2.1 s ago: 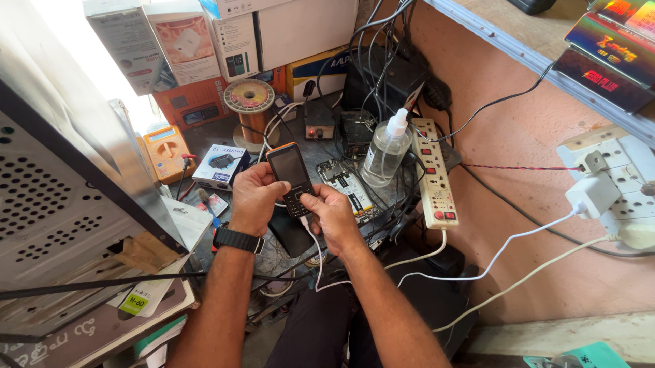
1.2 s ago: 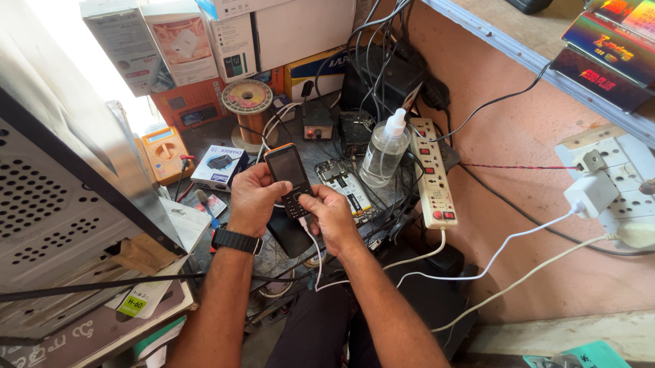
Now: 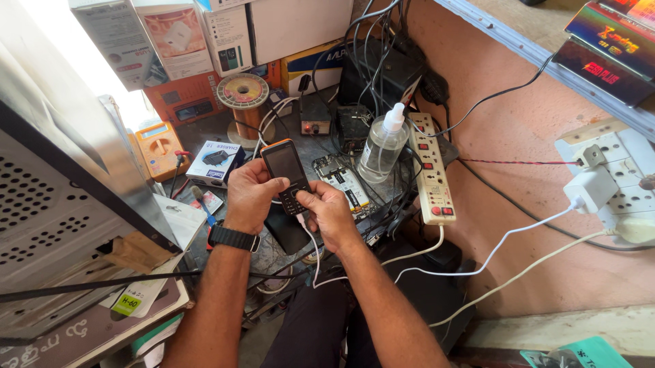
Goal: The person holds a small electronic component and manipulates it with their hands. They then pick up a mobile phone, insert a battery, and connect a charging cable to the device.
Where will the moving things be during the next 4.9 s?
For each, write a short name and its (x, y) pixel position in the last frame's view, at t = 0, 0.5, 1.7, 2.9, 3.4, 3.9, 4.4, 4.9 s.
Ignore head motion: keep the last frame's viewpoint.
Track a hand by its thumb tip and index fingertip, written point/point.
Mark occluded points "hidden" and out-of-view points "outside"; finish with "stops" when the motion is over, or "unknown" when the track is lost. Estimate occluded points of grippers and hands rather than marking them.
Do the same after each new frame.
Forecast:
black and orange keypad phone: (288, 177) (288, 177) (289, 178) (289, 178) (288, 176) (302, 175) (301, 184) (305, 189)
white charging cable: (426, 272) (425, 273) (424, 272) (424, 271) (424, 270) (419, 275) (417, 281) (425, 285)
black phone battery: hidden hidden hidden hidden hidden (301, 171) (299, 181) (301, 186)
left hand: (285, 181)/(285, 165) (286, 182)/(286, 167) (286, 184)/(287, 167) (286, 182)/(287, 166) (287, 180)/(286, 165) (296, 181)/(287, 162) (298, 187)/(284, 163) (300, 192)/(288, 166)
right hand: (299, 192)/(296, 192) (300, 194)/(296, 194) (301, 194)/(298, 194) (301, 193)/(297, 192) (294, 193)/(300, 178) (327, 182)/(294, 195) (326, 195)/(294, 194) (325, 201)/(298, 194)

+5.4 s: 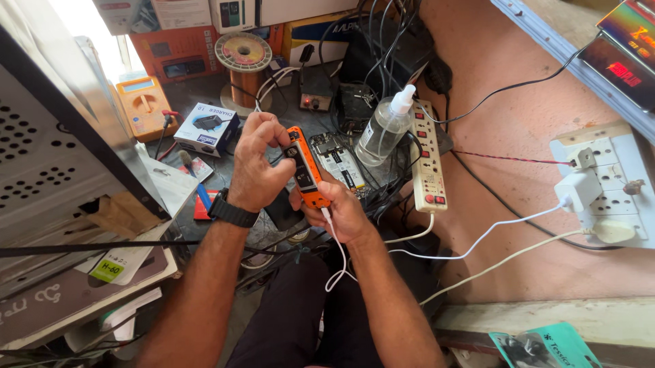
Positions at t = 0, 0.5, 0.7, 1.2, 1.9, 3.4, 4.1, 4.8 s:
black and orange keypad phone: (306, 169) (313, 162) (312, 162) (313, 158) (311, 158) (292, 161) (286, 164) (280, 162)
black phone battery: (299, 167) (308, 160) (307, 160) (310, 157) (305, 156) hidden hidden hidden
left hand: (287, 159)/(282, 144) (299, 156)/(297, 137) (296, 152)/(297, 131) (307, 163)/(306, 129) (304, 164)/(304, 131) (261, 128)/(292, 126) (252, 120)/(291, 124) (245, 119)/(288, 125)
right hand: (324, 181)/(297, 165) (339, 171)/(303, 178) (340, 170)/(303, 174) (342, 168)/(306, 174) (336, 173)/(305, 165) (271, 202)/(311, 146) (264, 199)/(306, 165) (283, 197)/(299, 169)

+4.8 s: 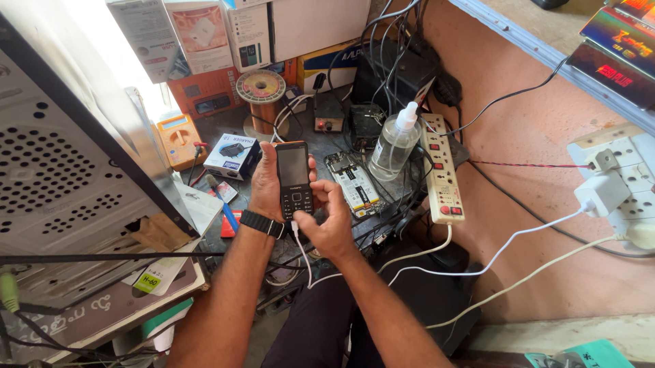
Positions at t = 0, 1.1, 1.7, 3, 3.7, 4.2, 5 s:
black and orange keypad phone: (294, 181) (280, 183) (277, 179) (279, 178) (281, 179) stops
white charging cable: (426, 271) (432, 283) (422, 276) (422, 270) stops
left hand: (260, 144)/(300, 147) (234, 155)/(277, 154) (230, 152)/(270, 153) (236, 150)/(274, 145) (239, 150)/(277, 145) (241, 150)/(279, 146) (245, 149)/(282, 145)
right hand: (298, 213)/(312, 186) (287, 227)/(297, 222) (287, 219)/(295, 217) (287, 221)/(298, 216) (288, 226)/(298, 219) (289, 225)/(299, 219) (295, 221)/(302, 220)

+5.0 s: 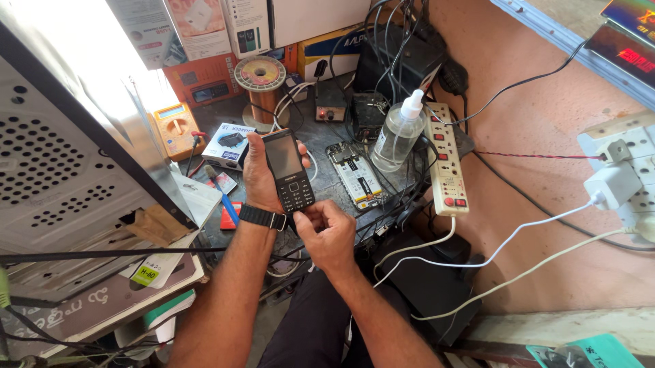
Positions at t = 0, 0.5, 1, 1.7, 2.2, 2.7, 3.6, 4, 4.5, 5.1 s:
left hand: (248, 138)/(286, 134) (248, 139)/(285, 135) (249, 138)/(287, 136) (261, 139)/(293, 141) (270, 140)/(298, 141) (268, 140)/(298, 139) (270, 139)/(300, 140) (269, 140)/(299, 141) stops
right hand: (299, 213)/(306, 212) (298, 213)/(305, 212) (299, 212)/(305, 211) (312, 193)/(303, 192) (317, 192)/(315, 195) (315, 191)/(313, 193) (316, 192)/(317, 196) stops

